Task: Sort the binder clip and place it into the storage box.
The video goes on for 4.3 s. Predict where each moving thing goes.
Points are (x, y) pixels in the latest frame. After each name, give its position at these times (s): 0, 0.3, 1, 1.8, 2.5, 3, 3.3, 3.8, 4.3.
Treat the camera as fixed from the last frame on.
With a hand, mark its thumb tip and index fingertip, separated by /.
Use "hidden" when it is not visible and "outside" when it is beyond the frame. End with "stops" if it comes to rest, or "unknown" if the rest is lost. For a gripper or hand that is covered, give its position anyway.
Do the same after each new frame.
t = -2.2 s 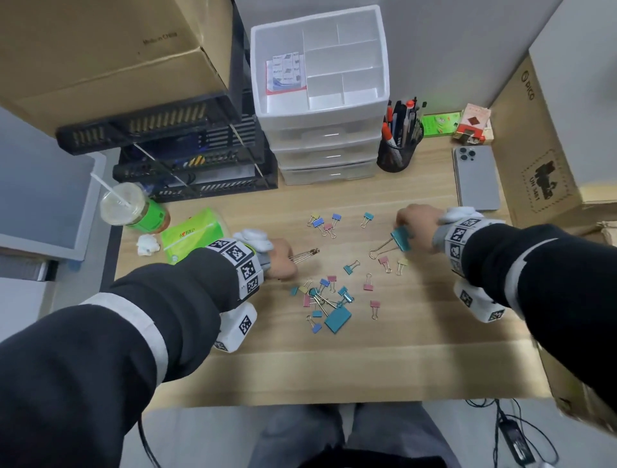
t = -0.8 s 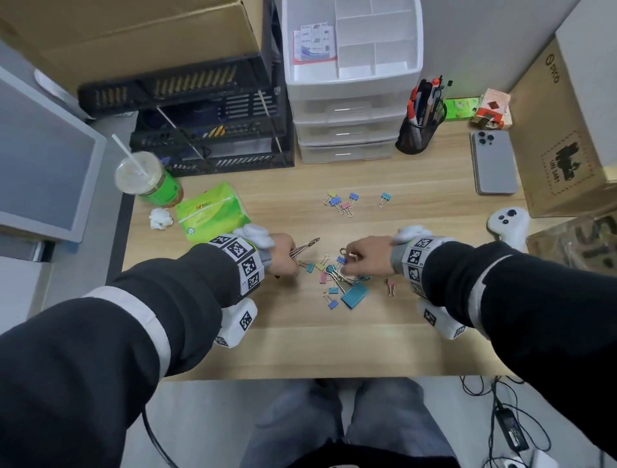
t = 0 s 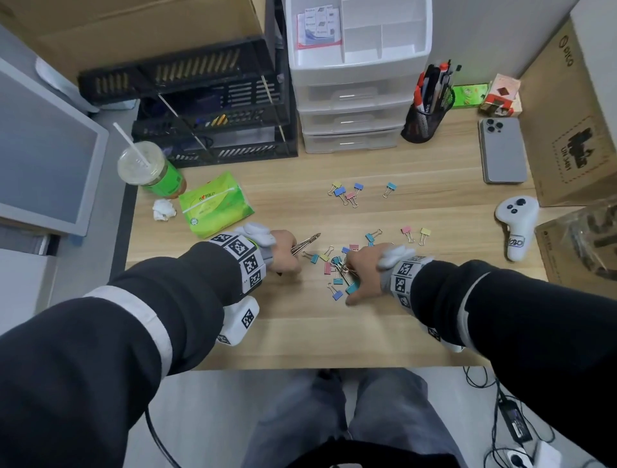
large teal binder clip: (349, 263) (348, 269) (357, 214) (392, 38) outside (393, 9) (399, 8) stops
large teal binder clip: (352, 288) (356, 280) (357, 220) (393, 45) outside (393, 13) (399, 13) stops
large blue binder clip: (297, 248) (298, 250) (314, 203) (345, 19) (336, 21) (336, 30) outside outside outside
left hand: (296, 266)/(289, 266) (298, 267)/(290, 267) (334, 187)/(328, 196) outside outside outside/(348, 1) outside outside outside
right hand: (345, 303)/(359, 274) (352, 295)/(364, 277) (347, 229)/(352, 215) (380, 0)/(389, 14) outside outside outside outside outside

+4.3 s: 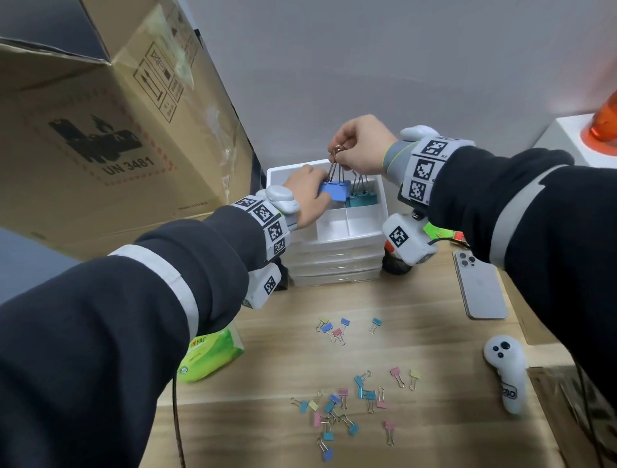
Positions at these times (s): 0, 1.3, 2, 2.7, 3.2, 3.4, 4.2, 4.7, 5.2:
bunch of small teal binder clips: (352, 401) (352, 401) (352, 401) (362, 384) (364, 391) (364, 392) (356, 401) (358, 382) (361, 379)
left hand: (328, 192)/(325, 186) (316, 211)/(305, 222) (305, 355)/(304, 357) (337, 437)/(323, 432) (330, 439)/(329, 426) (327, 432)/(323, 431) (322, 412)/(326, 396) (328, 404)/(331, 398) (329, 410)/(339, 396)
right hand: (340, 156)/(332, 155) (352, 175)/(341, 166) (373, 390)/(379, 382) (379, 395)/(377, 392) (361, 404)/(359, 392) (364, 406)/(361, 396) (346, 438)/(364, 420) (359, 390)/(373, 402) (368, 368)/(366, 381)

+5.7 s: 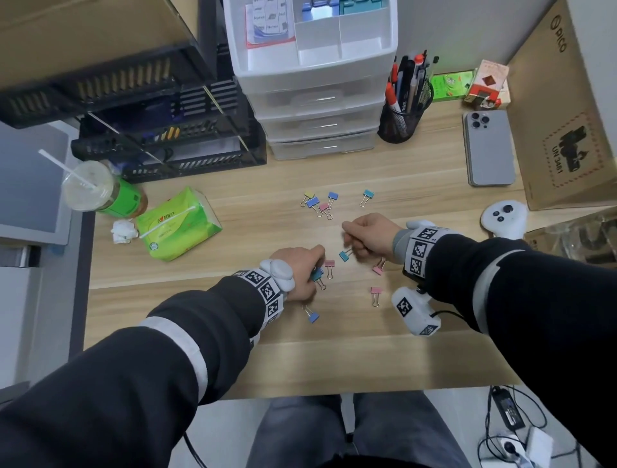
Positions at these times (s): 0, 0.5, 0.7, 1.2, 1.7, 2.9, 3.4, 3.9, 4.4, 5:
bunch of small teal binder clips: (347, 254) (346, 256) (347, 256) (366, 209) hidden (345, 227) (334, 229) (349, 199) outside outside
left hand: (309, 283)/(315, 266) (313, 274)/(317, 269) (317, 273)/(312, 264) (295, 234)/(293, 237) (281, 234)/(290, 242) (311, 236)/(298, 233) (348, 234)/(341, 206) (315, 180)/(312, 154) (276, 32)/(272, 10) (267, 32)/(258, 20)
right hand: (343, 225)/(348, 241) (348, 262)/(338, 250) (344, 260)/(348, 255) (361, 211)/(360, 225) (355, 189)/(377, 205) (333, 213)/(331, 231) (326, 219)/(312, 221) (327, 171)/(328, 188) outside outside

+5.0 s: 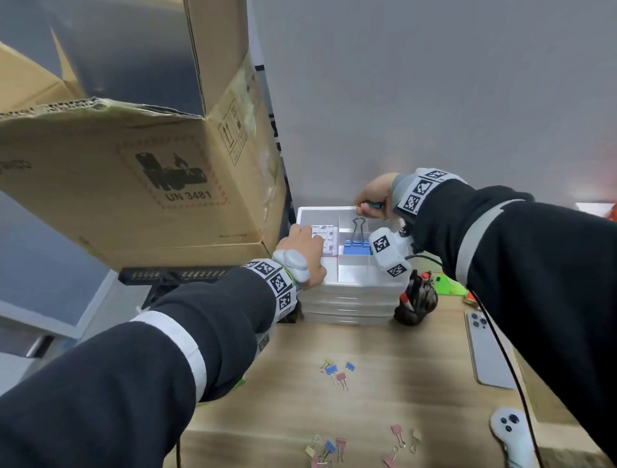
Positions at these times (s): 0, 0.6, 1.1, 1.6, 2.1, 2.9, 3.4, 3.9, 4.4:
bunch of small teal binder clips: (375, 206) (361, 213) (349, 225) stops
left hand: (320, 260)/(315, 248) (319, 258)/(313, 249) (318, 264)/(313, 261) (299, 366)/(297, 359) (307, 438)/(306, 431) outside/(341, 440) (324, 441)/(323, 440) (352, 448)/(337, 451) (334, 420)/(327, 429)
right hand: (358, 206)/(360, 207) (344, 215)/(349, 208) (355, 192)/(356, 191) (397, 282)/(392, 276) outside (394, 462)/(388, 458) (394, 457)/(393, 451) (414, 432)/(420, 434) (389, 428)/(403, 436)

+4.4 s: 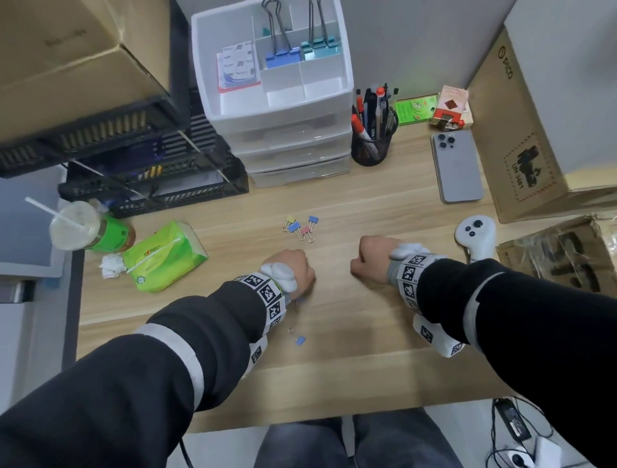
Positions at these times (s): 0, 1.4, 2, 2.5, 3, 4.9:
bunch of small pink binder clips: hidden (312, 238) (313, 246) (314, 253) (322, 243) (320, 10)
left hand: (301, 268)/(296, 277) (253, 266)/(260, 270) (261, 262)/(262, 266) (306, 255)/(307, 250) (289, 234)/(306, 224) (223, 103)/(231, 116)
right hand: (356, 262)/(371, 266) (309, 239)/(310, 236) (308, 242)/(311, 240) (304, 250)/(298, 254) (303, 228)/(304, 239) outside

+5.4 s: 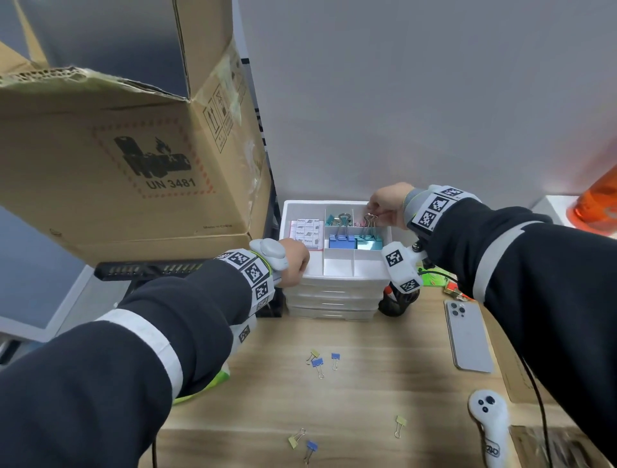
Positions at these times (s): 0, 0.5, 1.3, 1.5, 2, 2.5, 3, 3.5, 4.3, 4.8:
bunch of small yellow binder clips: hidden hidden (314, 358) (314, 358) (314, 358) (314, 358) (313, 350) (330, 380) (358, 385) hidden
left hand: (296, 264)/(292, 269) (304, 298)/(310, 288) (292, 443)/(296, 416) (288, 439)/(293, 420) (280, 439)/(288, 419) (257, 426)/(262, 412) (262, 420)/(263, 406) (320, 383)/(321, 375) (303, 374)/(303, 369) (302, 386)/(317, 374)
right hand: (370, 206)/(370, 203) (429, 244)/(429, 238) (396, 419)/(414, 433) (399, 438)/(408, 442) (363, 395)/(362, 393) (331, 345)/(319, 347) (316, 359)/(314, 350) (341, 384)/(329, 383) (344, 372)/(343, 375) (330, 357)/(347, 367)

